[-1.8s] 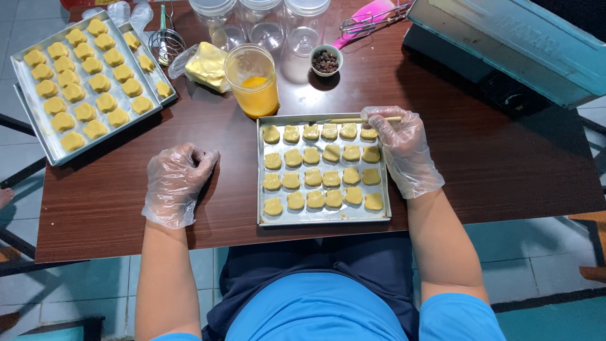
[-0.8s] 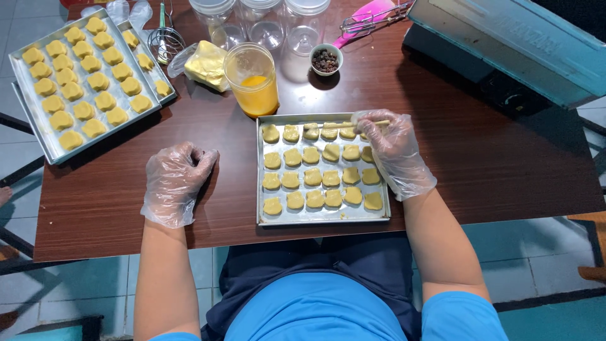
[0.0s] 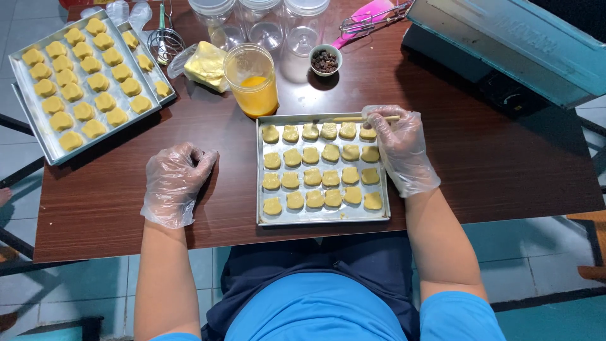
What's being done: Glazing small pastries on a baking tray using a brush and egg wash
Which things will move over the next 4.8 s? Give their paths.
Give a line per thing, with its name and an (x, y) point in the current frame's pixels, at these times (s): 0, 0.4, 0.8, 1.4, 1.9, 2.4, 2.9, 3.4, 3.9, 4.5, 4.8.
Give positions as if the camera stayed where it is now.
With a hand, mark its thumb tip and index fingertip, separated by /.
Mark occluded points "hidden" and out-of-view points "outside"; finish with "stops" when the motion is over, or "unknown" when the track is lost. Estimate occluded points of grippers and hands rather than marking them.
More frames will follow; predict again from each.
wooden-handled pastry brush: (356, 119) (355, 125) (358, 119) (351, 120) (347, 116) (336, 125) (325, 132) (339, 121) (317, 125) (308, 125) (373, 123)
right hand: (366, 114)/(367, 113) (364, 118)/(365, 117) (369, 111)/(369, 111) (359, 116)/(359, 116) (354, 115)/(353, 113) (346, 124)/(343, 123) (335, 130)/(333, 131) (348, 116)/(347, 117) (329, 130)/(325, 124) (321, 134)/(314, 130) (381, 112)/(383, 115)

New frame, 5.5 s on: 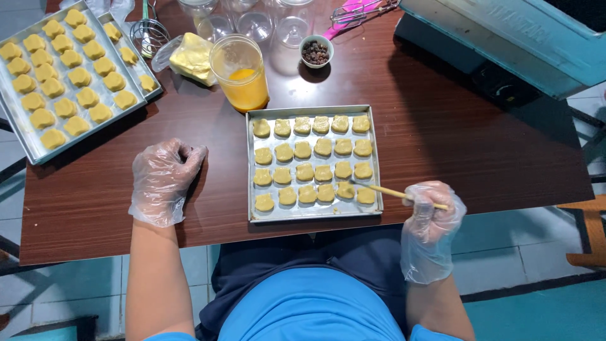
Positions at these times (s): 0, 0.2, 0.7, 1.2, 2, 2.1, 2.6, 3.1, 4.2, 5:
right hand: (416, 196)/(410, 199) (417, 185)/(411, 190) (407, 189)/(403, 191) (407, 187)/(404, 193) (415, 185)/(408, 197) (426, 187)/(414, 198) (429, 184)/(419, 202) (427, 187)/(419, 199) (422, 176)/(413, 192) (415, 177)/(403, 190)

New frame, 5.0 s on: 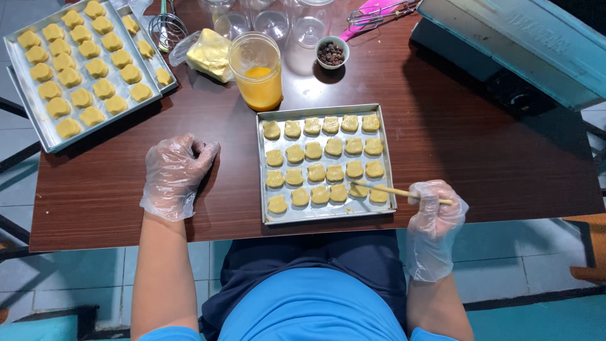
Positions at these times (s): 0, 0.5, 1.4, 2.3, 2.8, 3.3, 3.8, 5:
wooden-handled pastry brush: (401, 192) (401, 195) (407, 202) (415, 214) (417, 211) (419, 213) (424, 219) (299, 161)
right hand: (427, 183)/(414, 196) (419, 186)/(416, 198) (429, 199)/(418, 208) (429, 218)/(423, 226) (433, 219)/(424, 222) (437, 222)/(426, 223) (443, 228)/(432, 231) (308, 170)/(305, 165)

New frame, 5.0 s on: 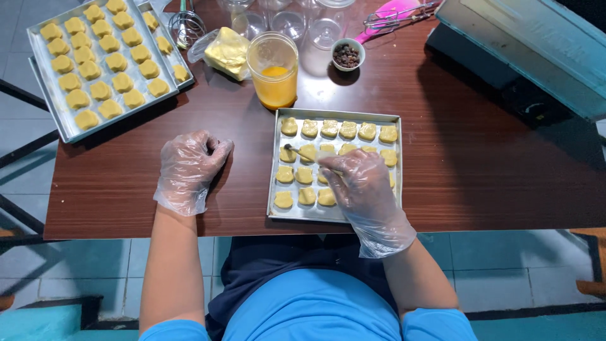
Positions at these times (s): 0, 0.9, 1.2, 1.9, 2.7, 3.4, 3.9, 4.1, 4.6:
wooden-handled pastry brush: (313, 160) (314, 167) (310, 159) (326, 162) (341, 156) (357, 157) (350, 171) (351, 156) (361, 173)
right hand: (322, 169)/(319, 165) (327, 170)/(321, 171) (321, 162)/(313, 162) (334, 171)/(330, 165) (351, 167)/(345, 165) (365, 168)/(361, 163) (360, 172)/(357, 174) (361, 163)/(355, 163) (366, 172)/(364, 172)

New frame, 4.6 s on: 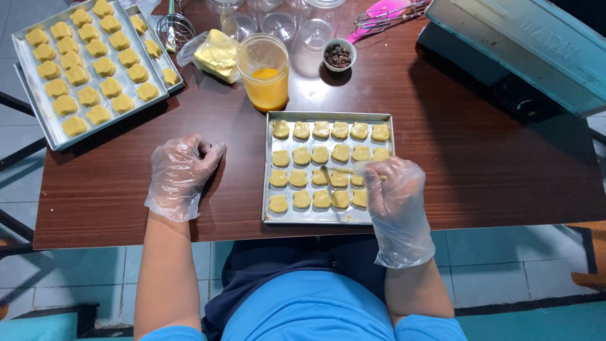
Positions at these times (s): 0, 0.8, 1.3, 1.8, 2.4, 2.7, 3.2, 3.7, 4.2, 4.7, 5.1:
wooden-handled pastry brush: (354, 173) (375, 156) (370, 162) (377, 158) (394, 164) (393, 165) (397, 170) (408, 166) (415, 179) (406, 236) (415, 246)
right hand: (359, 173)/(357, 173) (381, 163)/(377, 166) (378, 165)/(380, 169) (389, 162)/(389, 171) (413, 163)/(400, 173) (410, 165)/(403, 182) (408, 169)/(405, 178) (415, 165)/(422, 182) (424, 173)/(422, 193) (426, 254)/(419, 255) (438, 262)/(426, 261)

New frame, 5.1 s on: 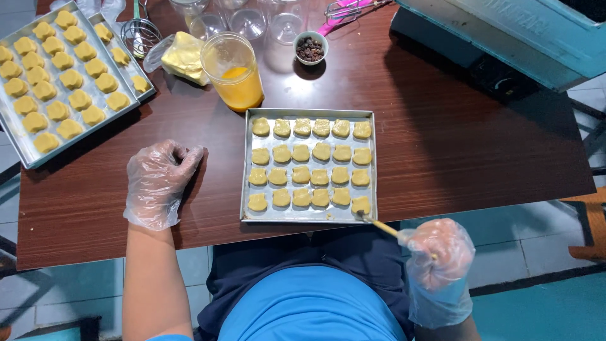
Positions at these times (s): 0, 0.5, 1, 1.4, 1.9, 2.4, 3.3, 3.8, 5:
wooden-handled pastry brush: (397, 235) (389, 229) (396, 226) (393, 234) (411, 213) (360, 211) (332, 220) (342, 202) (361, 192)
metal baking tray of glazed pastries: (309, 166) (309, 166) (309, 166) (309, 167) (310, 167) (311, 169) (309, 165) (315, 156) (316, 153)
left hand: (199, 150)/(185, 165) (238, 203)/(211, 170) (241, 205)/(215, 172) (241, 204)/(214, 173) (245, 193)/(219, 168) (256, 221)/(239, 195) (279, 251)/(247, 175) (283, 229)/(254, 165) (278, 224)/(257, 159)
right hand: (419, 249)/(409, 249) (410, 243)/(400, 246) (413, 241)/(404, 238) (408, 250)/(398, 248) (447, 209)/(428, 223) (385, 214)/(380, 213) (349, 224)/(353, 222) (354, 205)/(357, 208) (377, 191)/(382, 202)

